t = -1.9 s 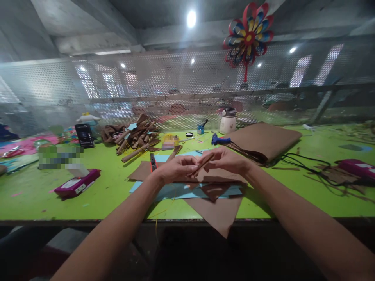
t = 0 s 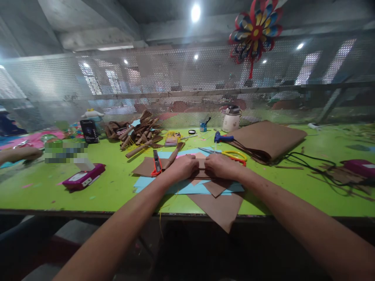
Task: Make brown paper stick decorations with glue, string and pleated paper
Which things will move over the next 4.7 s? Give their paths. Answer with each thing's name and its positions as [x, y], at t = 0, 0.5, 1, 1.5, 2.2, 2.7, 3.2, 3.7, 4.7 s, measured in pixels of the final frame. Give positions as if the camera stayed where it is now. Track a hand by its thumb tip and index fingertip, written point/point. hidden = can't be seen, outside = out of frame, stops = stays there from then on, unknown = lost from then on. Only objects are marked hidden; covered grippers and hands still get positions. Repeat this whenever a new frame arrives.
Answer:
pleated brown paper strip: [202, 168] [201, 168] [199, 164] [200, 161] [204, 163] [201, 164] [203, 161] [204, 156] [206, 157]
left hand: [197, 168]/[195, 171] [192, 170]/[195, 172] [200, 160]/[194, 169] [202, 161]/[197, 169] [204, 165]/[203, 169] [206, 164]/[204, 167] [202, 163]/[198, 169] [201, 158]/[195, 168] [202, 160]/[209, 161]
right hand: [209, 169]/[211, 171] [211, 170]/[210, 171] [211, 162]/[209, 162] [212, 159]/[205, 159] [208, 163]/[210, 166] [207, 164]/[208, 167] [209, 160]/[213, 168] [215, 149]/[208, 152] [211, 162]/[201, 155]

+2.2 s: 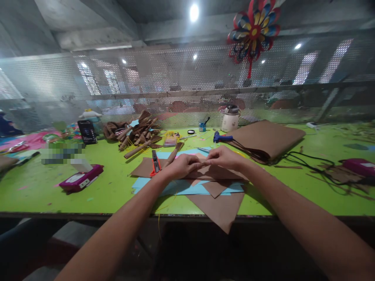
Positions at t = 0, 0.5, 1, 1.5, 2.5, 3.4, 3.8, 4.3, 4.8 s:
pleated brown paper strip: [203, 163] [200, 164] [202, 162] [203, 156] [205, 157] [205, 155] [204, 153] stops
left hand: [203, 165]/[202, 170] [204, 165]/[203, 168] [200, 163]/[197, 169] [200, 158]/[194, 168] [201, 160]/[208, 161] [201, 159]/[200, 166] [199, 156]/[198, 164] [199, 155]/[200, 163] [200, 159]/[202, 160]
right hand: [207, 164]/[209, 167] [206, 164]/[207, 168] [208, 161]/[212, 168] [214, 149]/[207, 152] [209, 163]/[200, 156] [210, 166]/[200, 157] [217, 152]/[205, 144] [212, 150]/[206, 149] [210, 151]/[205, 149]

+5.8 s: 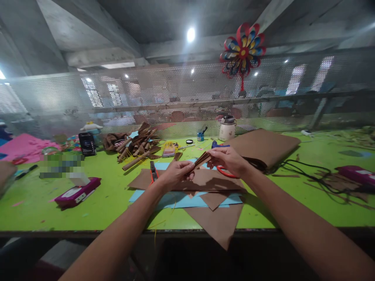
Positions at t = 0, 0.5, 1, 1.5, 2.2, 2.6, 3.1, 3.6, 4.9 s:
pleated brown paper strip: [201, 160] [202, 160] [202, 160] [200, 161] [201, 177] [201, 178] [201, 178] [196, 167] [167, 144]
large scissors with red and yellow handles: [224, 170] [224, 170] [224, 170] [224, 170] [224, 170] [224, 170] [224, 170] [224, 170] [215, 161]
left hand: [195, 165]/[194, 176] [193, 165]/[195, 163] [191, 165]/[194, 161] [194, 167]/[196, 165] [203, 175]/[200, 181] [202, 176]/[198, 180] [202, 178]/[200, 179] [197, 169]/[195, 169] [169, 148]/[167, 147]
right hand: [211, 154]/[206, 157] [211, 152]/[209, 155] [211, 156]/[207, 156] [206, 163]/[204, 160] [205, 167]/[209, 172] [204, 167]/[207, 171] [205, 168]/[207, 172] [208, 155]/[211, 161] [211, 165]/[205, 152]

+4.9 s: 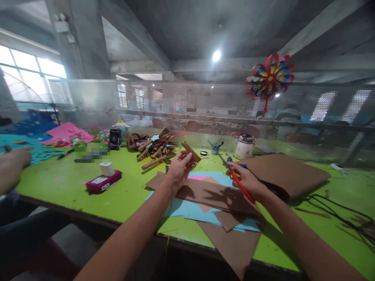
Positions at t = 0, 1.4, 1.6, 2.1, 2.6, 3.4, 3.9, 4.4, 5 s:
pleated brown paper strip: [191, 151] [192, 151] [192, 151] [192, 152] [196, 155] [201, 158] [201, 158] [204, 160] [203, 164]
large scissors with red and yellow handles: [236, 176] [224, 184] [224, 185] [224, 185] [223, 186] [223, 187] [223, 188] [222, 188] [232, 175]
left hand: [193, 155]/[191, 154] [193, 156]/[191, 154] [193, 156]/[191, 154] [194, 156]/[192, 154] [197, 159]/[195, 159] [201, 162]/[201, 162] [202, 161]/[201, 161] [205, 165]/[205, 164] [205, 165]/[202, 167]
right hand: [230, 180]/[224, 165] [214, 186]/[215, 177] [214, 186]/[215, 177] [214, 187]/[214, 178] [214, 186]/[212, 179] [212, 184]/[211, 178] [211, 185]/[211, 179] [211, 183]/[211, 177] [227, 175]/[231, 169]

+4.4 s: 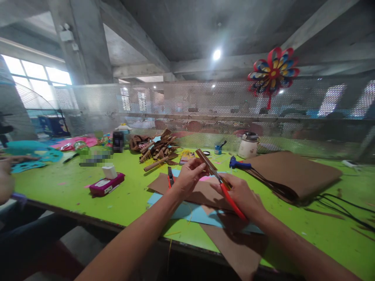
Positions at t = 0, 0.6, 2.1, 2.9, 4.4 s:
pleated brown paper strip: [206, 161] [205, 164] [221, 185] [220, 180] [212, 182]
large scissors with red and yellow handles: [225, 189] [236, 175] [255, 189] stops
left hand: [206, 165]/[206, 165] [206, 166]/[204, 168] [217, 187]/[213, 193] [200, 166]/[198, 171] [218, 181]/[211, 188]
right hand: [213, 184]/[213, 177] [231, 175]/[235, 168] [230, 185]/[231, 192] [228, 182]/[230, 191] [238, 223]/[238, 227]

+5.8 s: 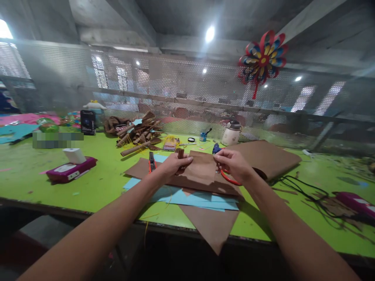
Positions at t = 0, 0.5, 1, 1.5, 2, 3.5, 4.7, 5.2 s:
pleated brown paper strip: [180, 156] [185, 160] [183, 159] [181, 156] [181, 156] [183, 159] [185, 161] [187, 162]
small brown paper square: [202, 167] [200, 174] [200, 165] [207, 163] [204, 172] [200, 173] [201, 178] [199, 179]
left hand: [194, 159]/[185, 164] [198, 165]/[192, 168] [196, 166]/[193, 167] [195, 158]/[195, 162] [196, 162]/[193, 166] [197, 165]/[193, 164] [199, 165]/[189, 172] [199, 168]/[194, 175]
right hand: [216, 157]/[217, 160] [210, 167]/[206, 164] [210, 167]/[208, 163] [212, 161]/[213, 163] [211, 160]/[210, 166] [206, 165]/[206, 163] [204, 168]/[202, 165] [204, 169]/[202, 170]

